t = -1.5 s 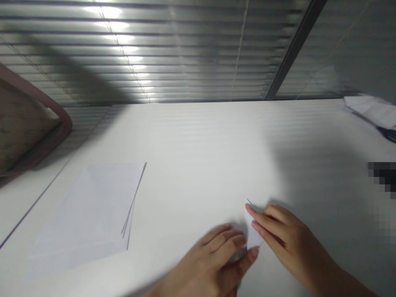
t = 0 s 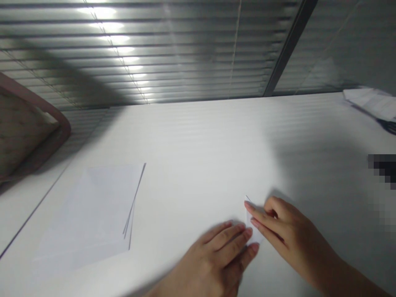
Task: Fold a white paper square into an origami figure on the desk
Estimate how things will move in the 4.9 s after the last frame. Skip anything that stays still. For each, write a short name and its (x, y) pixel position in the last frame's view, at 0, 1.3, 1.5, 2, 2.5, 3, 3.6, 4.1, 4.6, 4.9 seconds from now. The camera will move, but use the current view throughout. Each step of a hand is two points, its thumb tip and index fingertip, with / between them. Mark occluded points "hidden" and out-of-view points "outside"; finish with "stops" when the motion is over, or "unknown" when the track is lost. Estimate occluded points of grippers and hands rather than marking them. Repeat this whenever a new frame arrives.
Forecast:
left hand: (247, 271)/(261, 248) (245, 283)/(258, 258) (246, 275)/(259, 250) (249, 280)/(259, 250) (253, 285)/(257, 254) (255, 285)/(258, 249) (233, 289)/(241, 248) outside/(237, 252) outside/(236, 253) outside/(234, 255)
right hand: (257, 221)/(244, 205) (254, 220)/(253, 221) (253, 220)/(252, 220) (254, 239)/(250, 232) (252, 244)/(250, 233) (260, 243)/(254, 231) stops

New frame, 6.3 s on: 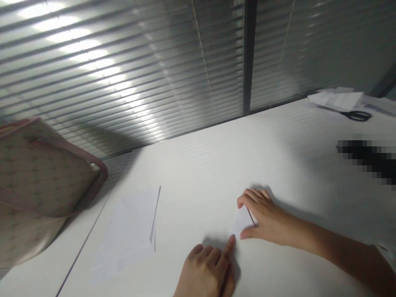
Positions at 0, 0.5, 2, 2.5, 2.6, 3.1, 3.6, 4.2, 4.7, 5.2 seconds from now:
white origami paper square: (243, 222) (233, 222) (234, 226) (237, 235) (239, 237) (240, 241) (231, 220) (232, 216) (232, 209) (227, 225)
left hand: (224, 270)/(233, 241) (212, 279)/(224, 247) (222, 220)/(221, 223) (226, 226)/(225, 225) (227, 228)/(227, 226) (227, 231)/(227, 232) (224, 220)/(219, 223) (237, 240)/(233, 209) (209, 219)/(215, 209) (205, 211)/(209, 198)
right hand: (242, 237)/(239, 213) (242, 235)/(227, 196) (241, 226)/(238, 227) (250, 238)/(234, 232) (251, 242)/(233, 235) (253, 246)/(232, 236) (233, 222)/(241, 219) (234, 217)/(235, 216) (238, 220)/(238, 211) (239, 201)/(244, 206)

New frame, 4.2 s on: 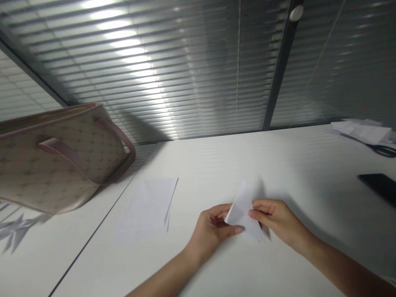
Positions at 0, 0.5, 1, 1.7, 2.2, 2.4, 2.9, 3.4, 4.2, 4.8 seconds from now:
white origami paper square: (243, 213) (245, 206) (238, 219) (238, 224) (242, 222) (242, 210) (244, 221) (241, 225) (242, 223) (245, 219)
left hand: (247, 233)/(244, 208) (223, 210)/(230, 202) (221, 201)/(225, 192) (230, 212)/(229, 191) (227, 224)/(227, 205) (223, 203)/(213, 213) (227, 219)/(226, 203) (225, 243)/(226, 204) (220, 251)/(219, 203) (244, 271)/(241, 237)
right hand: (246, 213)/(245, 215) (250, 215)/(249, 210) (252, 200)/(255, 207) (250, 206)/(248, 213) (256, 199)/(250, 204) (266, 186)/(260, 191) (255, 190)/(253, 190) (269, 229)/(255, 198) (278, 251)/(257, 205) (261, 213)/(246, 195)

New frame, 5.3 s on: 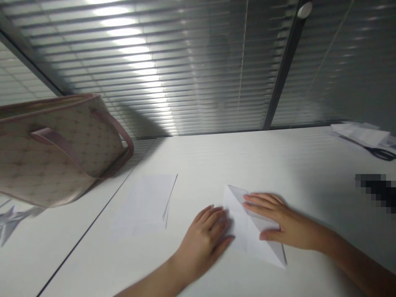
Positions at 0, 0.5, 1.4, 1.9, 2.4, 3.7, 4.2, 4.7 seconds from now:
white origami paper square: (250, 225) (245, 224) (250, 237) (255, 236) (252, 235) (245, 214) (246, 206) (249, 205)
left hand: (230, 239)/(233, 224) (233, 228)/(232, 194) (243, 231)/(240, 209) (248, 234)/(241, 204) (245, 229)/(235, 194) (248, 227)/(250, 210) (240, 226)/(224, 196) (239, 231)/(249, 230)
right hand: (261, 237)/(245, 206) (263, 248)/(244, 204) (272, 259)/(247, 217) (261, 249)/(247, 219) (260, 247)/(247, 224) (257, 221)/(252, 223) (262, 215)/(257, 220) (260, 219)/(256, 223)

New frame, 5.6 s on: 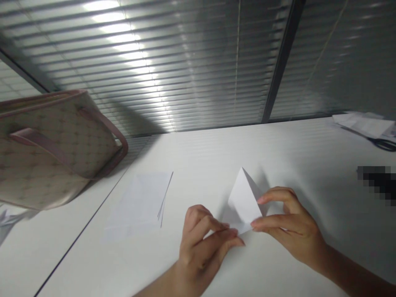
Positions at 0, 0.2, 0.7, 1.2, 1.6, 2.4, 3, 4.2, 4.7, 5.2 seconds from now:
white origami paper square: (244, 206) (242, 210) (238, 215) (237, 220) (237, 220) (238, 219) (235, 214) (256, 224) (256, 234) (256, 229)
left hand: (238, 240)/(242, 230) (233, 219)/(224, 199) (239, 224)/(239, 204) (241, 226)/(239, 200) (248, 255)/(237, 201) (232, 223)/(241, 221) (224, 226)/(229, 217) (234, 240)/(247, 233) (241, 244)/(255, 242) (235, 242)/(249, 236)
right hand: (260, 219)/(254, 228) (259, 222)/(253, 232) (255, 224)/(248, 226) (255, 221)/(247, 213) (255, 220)/(248, 212) (255, 223)/(250, 223) (260, 208)/(251, 191) (264, 247)/(251, 222) (265, 258)/(249, 227) (256, 248)/(250, 223)

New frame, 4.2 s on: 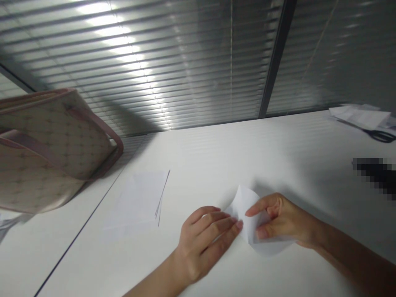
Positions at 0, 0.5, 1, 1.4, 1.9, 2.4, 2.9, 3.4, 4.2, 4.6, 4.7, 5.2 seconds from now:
white origami paper square: (252, 219) (252, 229) (252, 224) (255, 223) (257, 227) (257, 224) (249, 224) (248, 227) (255, 229) (246, 214) (244, 213) (244, 217)
left hand: (231, 235)/(244, 228) (237, 240)/(251, 237) (231, 238)/(245, 231) (231, 240)/(246, 231) (233, 237)/(245, 227) (235, 237)/(249, 227) (235, 228)/(245, 228) (233, 227)/(242, 228) (235, 233)/(246, 231) (230, 222)/(237, 223) (230, 220)/(233, 215) (232, 216)/(228, 207)
right hand: (260, 241)/(247, 217) (261, 252)/(246, 222) (252, 243)/(246, 218) (247, 239)/(244, 218) (248, 227)/(249, 220) (250, 221)/(249, 225) (250, 213)/(247, 216) (250, 216)/(246, 215) (258, 226)/(247, 216) (252, 222)/(249, 220) (251, 216)/(250, 219) (251, 209)/(253, 215)

